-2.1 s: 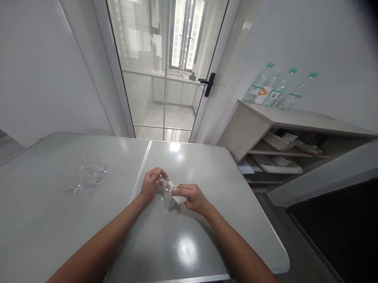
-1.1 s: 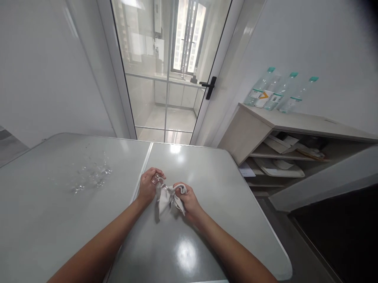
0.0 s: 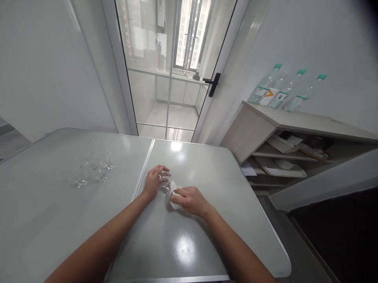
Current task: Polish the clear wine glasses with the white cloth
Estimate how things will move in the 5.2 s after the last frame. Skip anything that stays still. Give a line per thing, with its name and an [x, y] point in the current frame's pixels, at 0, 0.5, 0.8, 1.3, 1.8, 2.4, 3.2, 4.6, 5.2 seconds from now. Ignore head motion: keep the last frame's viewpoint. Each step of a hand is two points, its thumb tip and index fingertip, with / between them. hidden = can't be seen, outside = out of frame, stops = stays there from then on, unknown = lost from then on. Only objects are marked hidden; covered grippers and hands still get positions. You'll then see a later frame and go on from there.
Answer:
white cloth: [174, 197] [177, 192] [174, 201] [177, 195] [179, 192] [179, 192] [183, 190] [184, 196] [181, 198]
clear wine glass: [164, 184] [165, 178] [162, 184] [165, 183] [167, 178] [166, 177] [167, 181] [166, 177] [171, 177]
left hand: [163, 167]/[166, 171] [160, 167]/[163, 169] [161, 167]/[163, 171] [164, 168]/[167, 172] [162, 168]/[165, 170] [161, 168]/[164, 170] [163, 170]/[168, 173] [171, 175]/[161, 166] [177, 180]/[169, 168]
right hand: [178, 200]/[172, 202] [180, 185]/[179, 185] [174, 197]/[171, 197] [178, 197]/[174, 195] [182, 181]/[180, 185] [184, 178]/[183, 183] [186, 176]/[186, 181] [188, 200]/[178, 187] [184, 200]/[174, 184]

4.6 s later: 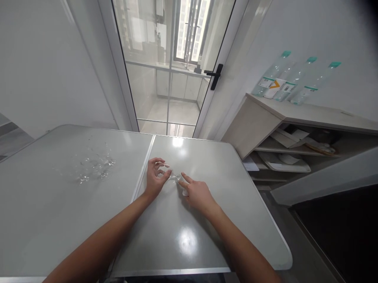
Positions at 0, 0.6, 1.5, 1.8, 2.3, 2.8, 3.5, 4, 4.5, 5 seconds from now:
white cloth: [185, 191] [182, 194] [201, 182] [214, 189] [215, 189] [214, 190] [211, 186] [185, 201] [183, 202] [186, 186]
clear wine glass: [167, 173] [172, 173] [201, 160] [215, 160] stops
clear wine glass: hidden hidden hidden hidden hidden [99, 168] [108, 160] [180, 174] [178, 177] [168, 176]
left hand: [171, 171]/[162, 162] [178, 175]/[170, 164] [170, 167]/[167, 157] [170, 167]/[169, 160] [164, 165]/[164, 160] [135, 153]/[138, 147] [134, 146]/[126, 154] [187, 168]/[176, 178] [174, 166]/[178, 163] [177, 181]/[170, 170]
right hand: [189, 196]/[179, 182] [185, 195]/[175, 179] [203, 180]/[199, 168] [215, 177]/[211, 168] [213, 177]/[211, 169] [213, 178]/[211, 176] [210, 174]/[208, 173] [174, 189]/[175, 174] [179, 181]/[173, 184] [193, 169]/[183, 171]

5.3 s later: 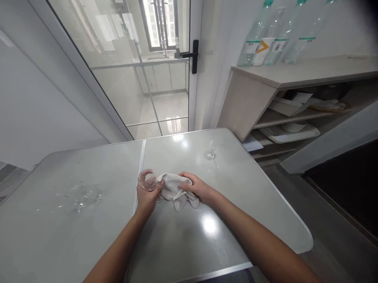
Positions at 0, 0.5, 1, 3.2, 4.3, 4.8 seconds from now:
white cloth: [178, 191] [189, 167] [178, 188] [179, 182] stops
clear wine glass: [149, 183] [164, 176] [172, 189] [169, 185] stops
left hand: [164, 182]/[153, 174] [165, 184]/[159, 167] [168, 190]/[171, 181] [155, 177]/[155, 184] unknown
right hand: [179, 186]/[178, 183] [193, 169]/[189, 171] [184, 197]/[175, 172] [179, 190]/[174, 180] stops

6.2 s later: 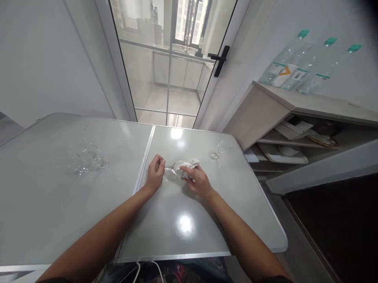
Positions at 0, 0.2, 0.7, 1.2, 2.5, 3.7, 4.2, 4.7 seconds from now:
white cloth: [187, 168] [188, 171] [194, 165] [192, 165] [187, 164] [190, 167] [190, 164] [186, 170]
clear wine glass: [177, 168] [180, 169] [184, 166] [184, 167] [181, 163] [189, 175] [184, 162] [183, 172]
left hand: [165, 160]/[163, 166] [170, 163]/[166, 167] [174, 166]/[171, 172] [180, 172]/[179, 173] [177, 169]/[172, 178] [179, 178]/[176, 181] [178, 172]/[173, 179] [176, 179]/[175, 184]
right hand: [183, 178]/[182, 167] [189, 166]/[190, 159] [194, 165]/[197, 157] [190, 170]/[196, 156] [190, 171]/[192, 156] [198, 163]/[189, 166] [189, 169]/[193, 155] [187, 172]/[185, 169]

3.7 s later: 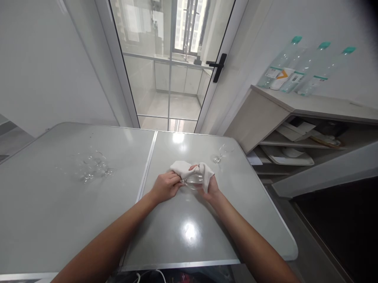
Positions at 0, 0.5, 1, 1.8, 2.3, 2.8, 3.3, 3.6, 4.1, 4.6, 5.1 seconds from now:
white cloth: [193, 171] [192, 169] [189, 175] [191, 171] [188, 180] [186, 180] [179, 186] [179, 186] [191, 173] stops
clear wine glass: [192, 180] [186, 167] [186, 177] [191, 175] [186, 171] [181, 166] [173, 171] [173, 171] [173, 171] [176, 176] [176, 175]
left hand: [182, 183]/[179, 186] [181, 177]/[176, 184] [179, 184]/[178, 188] [185, 183]/[179, 190] [185, 182]/[182, 195] [179, 176]/[179, 161] [177, 173]/[177, 163] [175, 173]/[176, 162] [177, 178]/[174, 162] [183, 185]/[179, 166] [183, 185]/[180, 166]
right hand: [200, 168]/[192, 171] [191, 174]/[196, 160] [190, 176]/[188, 174] [201, 168]/[190, 162] [184, 183]/[181, 172] [188, 174]/[186, 171] [182, 184]/[180, 182] [181, 187]/[178, 182] [194, 170]/[191, 169] [186, 177]/[186, 174] [188, 177]/[188, 174]

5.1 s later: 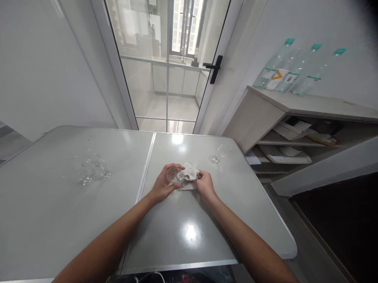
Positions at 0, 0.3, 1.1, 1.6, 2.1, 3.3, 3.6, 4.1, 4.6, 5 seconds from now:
white cloth: [188, 176] [186, 179] [183, 194] [186, 182] [190, 202] [202, 190] [204, 187] [206, 186] [202, 180] [185, 186]
clear wine glass: [174, 176] [174, 176] [175, 175] [172, 172] [173, 173] [203, 157] [206, 155] stops
left hand: [182, 186]/[178, 168] [181, 186]/[178, 167] [175, 181]/[179, 166] [175, 178]/[174, 163] [178, 177]/[174, 160] [174, 171]/[175, 159] [176, 173]/[178, 162] [176, 172]/[179, 164] [179, 174]/[182, 169] [186, 184]/[187, 179]
right hand: [187, 178]/[187, 174] [184, 181]/[183, 178] [180, 188]/[178, 185] [191, 180]/[184, 177] [183, 193]/[172, 183] [202, 175]/[198, 164] [204, 173]/[200, 163] [207, 172]/[203, 161] [204, 170]/[201, 163] [187, 174]/[185, 173]

